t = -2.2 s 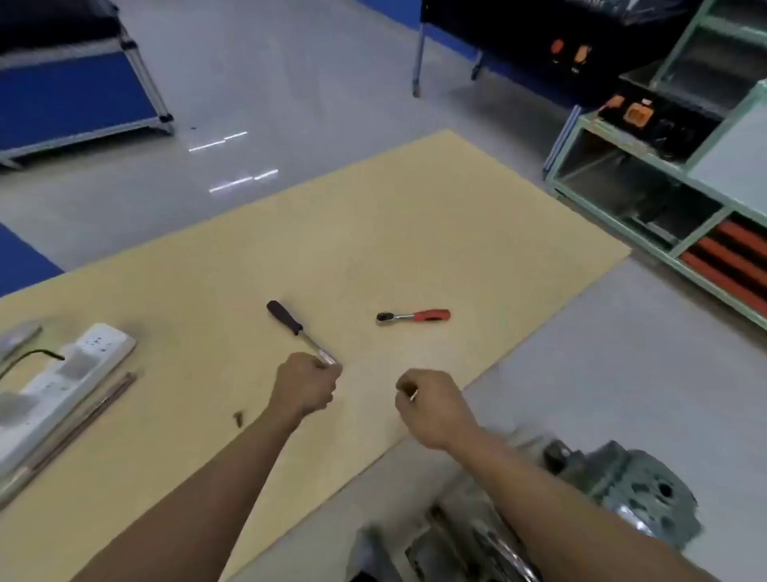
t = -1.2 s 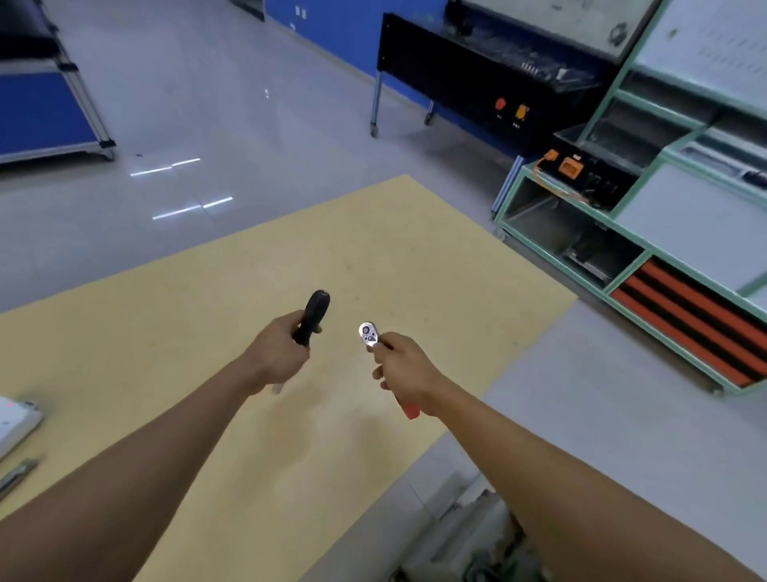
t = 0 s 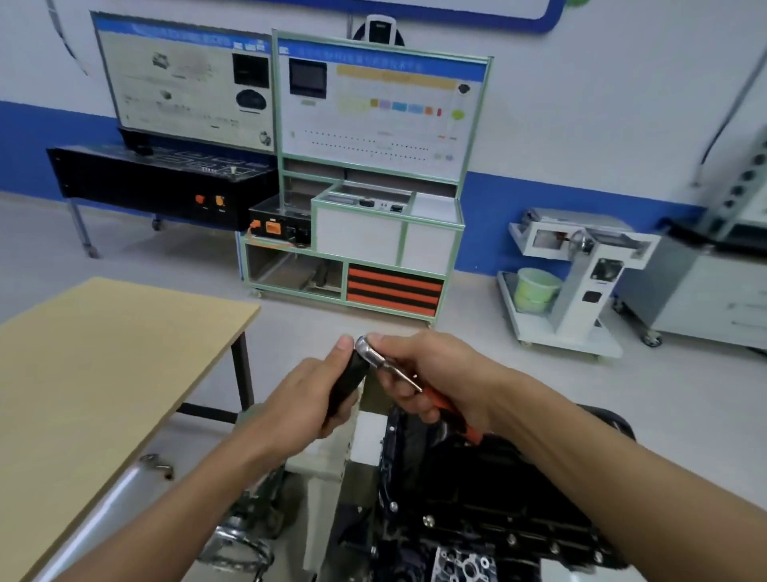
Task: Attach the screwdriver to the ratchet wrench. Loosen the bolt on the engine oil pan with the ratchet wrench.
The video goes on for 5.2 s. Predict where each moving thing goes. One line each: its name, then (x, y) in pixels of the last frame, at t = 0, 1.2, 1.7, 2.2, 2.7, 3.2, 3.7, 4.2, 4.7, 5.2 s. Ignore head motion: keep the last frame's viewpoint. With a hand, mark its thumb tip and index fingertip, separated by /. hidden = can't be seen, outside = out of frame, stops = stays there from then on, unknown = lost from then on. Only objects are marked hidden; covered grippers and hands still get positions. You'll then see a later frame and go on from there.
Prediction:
black-handled socket screwdriver: (339, 391) (415, 485) (420, 488) (417, 499) (417, 493) (404, 478) (411, 502) (449, 497) (467, 506) (473, 527)
red-handled ratchet wrench: (419, 389) (470, 488) (471, 504) (448, 532) (482, 463) (445, 509) (468, 436) (519, 477) (534, 498) outside
left hand: (348, 335)/(339, 412) (414, 408)/(429, 457) (420, 418)/(429, 464) (423, 430)/(425, 469) (451, 418)/(471, 430) (419, 409)/(423, 443) (425, 430)/(465, 432) (465, 428)/(485, 430) (474, 433)/(497, 442) (485, 447)/(501, 477)
right hand: (361, 333)/(389, 381) (414, 430)/(423, 456) (420, 438)/(426, 467) (410, 475)/(410, 473) (424, 465)/(440, 433) (433, 547)/(478, 558) (499, 427)/(481, 425) (523, 488)/(534, 478) (533, 510)/(558, 517) outside

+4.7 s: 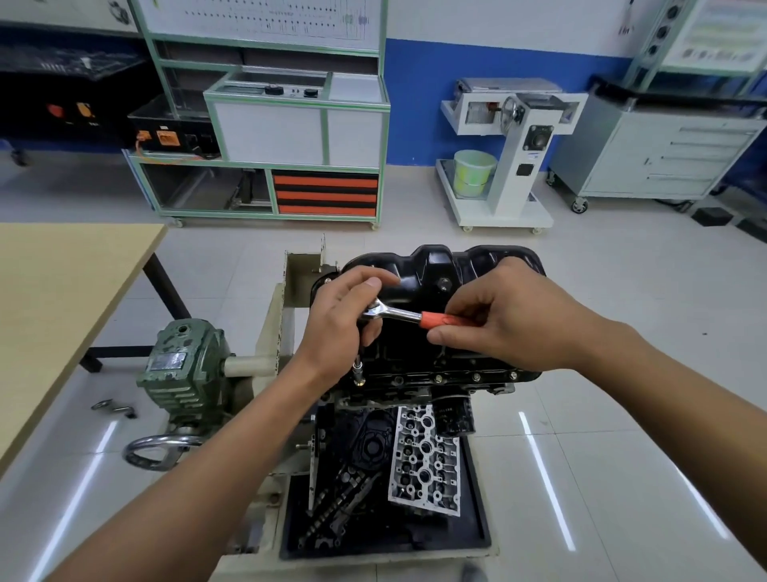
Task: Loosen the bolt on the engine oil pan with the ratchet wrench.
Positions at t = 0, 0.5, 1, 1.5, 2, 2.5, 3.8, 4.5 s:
black-handled socket screwdriver: (362, 343) (367, 356) (362, 347) (369, 348) (378, 348) (368, 347) (456, 350) (483, 349)
red-handled ratchet wrench: (424, 318) (407, 383) (429, 309) (416, 283) (427, 370) (390, 271) (512, 373) (548, 317)
left hand: (372, 279)/(399, 285) (382, 288)/(405, 315) (379, 286)/(373, 338) (387, 271)/(383, 340) (405, 283)/(400, 330) (392, 274)/(379, 335) (465, 287)/(470, 335) (482, 298)/(495, 340)
right hand: (428, 332)/(456, 336) (385, 416)/(448, 404) (430, 320)/(454, 313) (416, 280)/(424, 275) (426, 396)/(474, 401) (407, 257)/(395, 257) (497, 392)/(545, 405) (548, 319)/(577, 318)

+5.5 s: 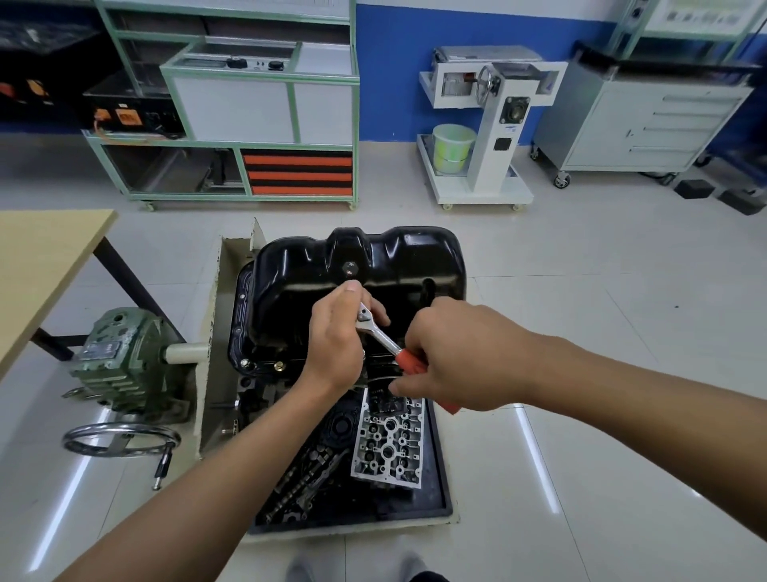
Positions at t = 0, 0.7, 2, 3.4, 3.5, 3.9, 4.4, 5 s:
black-handled socket screwdriver: (356, 343) (361, 337) (419, 330) (417, 324) (423, 328) (433, 328) (470, 326) (480, 322)
red-handled ratchet wrench: (404, 356) (373, 269) (473, 284) (466, 291) (468, 335) (463, 269) (520, 282) (533, 319)
left hand: (354, 284)/(372, 322) (391, 299)/(376, 343) (433, 278)/(430, 326) (422, 260)/(429, 313) (432, 260)/(436, 309) (466, 287)/(448, 336) (479, 274)/(484, 321) (489, 267)/(489, 313)
right hand: (391, 381)/(439, 369) (388, 264)/(364, 258) (481, 278)/(476, 280) (475, 290)/(478, 292) (464, 354)/(501, 349) (474, 260)/(457, 260) (530, 272)/(528, 280) (530, 325)/(552, 333)

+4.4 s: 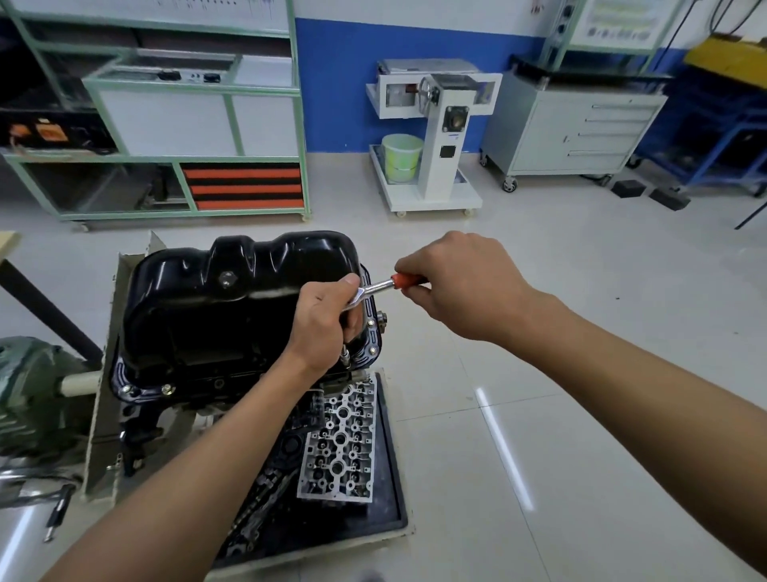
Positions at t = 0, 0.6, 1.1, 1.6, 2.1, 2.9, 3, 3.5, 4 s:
black-handled socket screwdriver: (345, 330) (355, 326) (348, 330) (360, 335) (382, 315) (379, 314) (374, 314) (382, 316) (385, 332)
red-handled ratchet wrench: (394, 282) (405, 318) (361, 271) (395, 279) (431, 270) (431, 303) (427, 305) (422, 330) (408, 358)
left hand: (352, 276)/(360, 325) (360, 268)/(365, 316) (364, 276)/(359, 332) (386, 284)/(370, 338) (396, 266)/(390, 311) (381, 257)/(386, 313) (379, 260)/(380, 311) (384, 257)/(387, 306) (384, 267)/(396, 314)
right hand: (401, 271)/(404, 279) (404, 325)/(422, 331) (365, 261)/(351, 256) (401, 275)/(404, 279) (437, 262)/(449, 271) (425, 309)/(439, 314) (421, 309)/(438, 316) (408, 337)/(423, 355) (383, 369)/(385, 379)

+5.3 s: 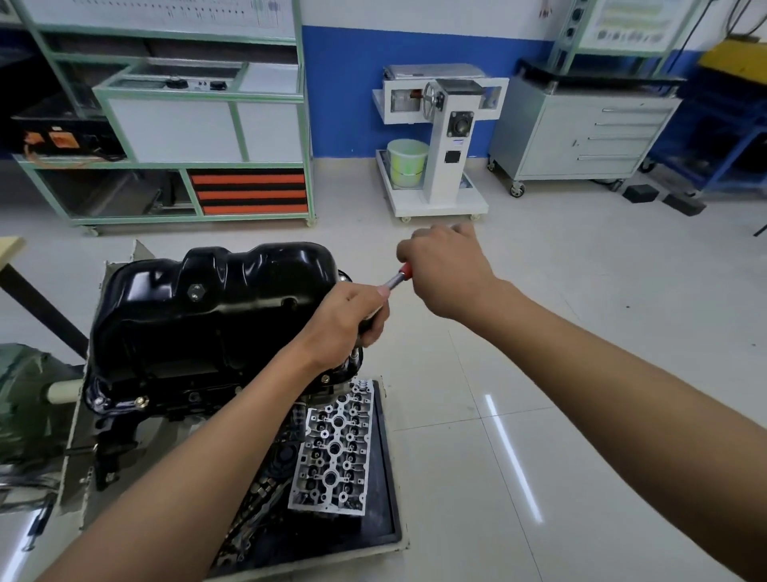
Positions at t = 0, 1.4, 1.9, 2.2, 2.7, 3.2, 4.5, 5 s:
black-handled socket screwdriver: (364, 326) (355, 299) (364, 288) (350, 294) (348, 255) (352, 253) (347, 250) (347, 247)
red-handled ratchet wrench: (404, 272) (400, 300) (413, 269) (387, 305) (399, 228) (399, 239) (397, 217) (393, 247)
left hand: (387, 285)/(374, 331) (360, 250)/(368, 295) (369, 234)/(373, 297) (357, 236)/(370, 284) (361, 204)/(360, 253) (352, 200)/(363, 246) (359, 195)/(386, 189) (356, 203)/(377, 217)
right hand: (414, 262)/(405, 264) (393, 310)/(419, 322) (406, 277)/(428, 279) (396, 343)/(416, 343) (409, 224)/(424, 233) (399, 237)/(428, 250) (393, 197)/(406, 214) (397, 263)/(412, 261)

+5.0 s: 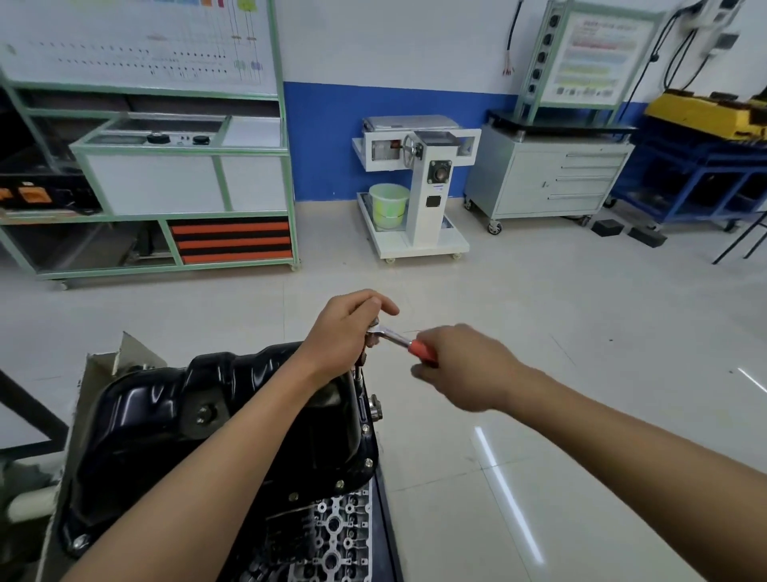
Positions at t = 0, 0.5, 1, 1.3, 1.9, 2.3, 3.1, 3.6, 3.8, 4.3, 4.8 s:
black-handled socket screwdriver: (363, 347) (354, 315) (354, 321) (349, 323) (351, 333) (355, 338) (353, 330) (301, 302) (297, 303) (303, 303) (309, 310)
red-handled ratchet wrench: (412, 346) (406, 282) (404, 295) (399, 302) (376, 352) (402, 302) (395, 289) (348, 264) (343, 267) (347, 270) (349, 295)
left hand: (371, 300)/(394, 314) (361, 261)/(381, 263) (359, 273)/(384, 277) (354, 276)/(377, 278) (364, 285)/(386, 294) (362, 282)/(388, 290) (366, 269)/(392, 284) (307, 241)/(331, 255) (303, 247)/(326, 260) (307, 251)/(331, 263) (313, 261)/(336, 274)
right hand: (416, 361)/(434, 363) (411, 278)/(441, 289) (415, 293)/(440, 303) (401, 300)/(435, 312) (366, 378)/(387, 393) (404, 286)/(422, 298) (407, 287)/(398, 287) (344, 258)/(375, 265) (337, 260)/(368, 268) (340, 266)/(372, 271) (335, 304)/(366, 309)

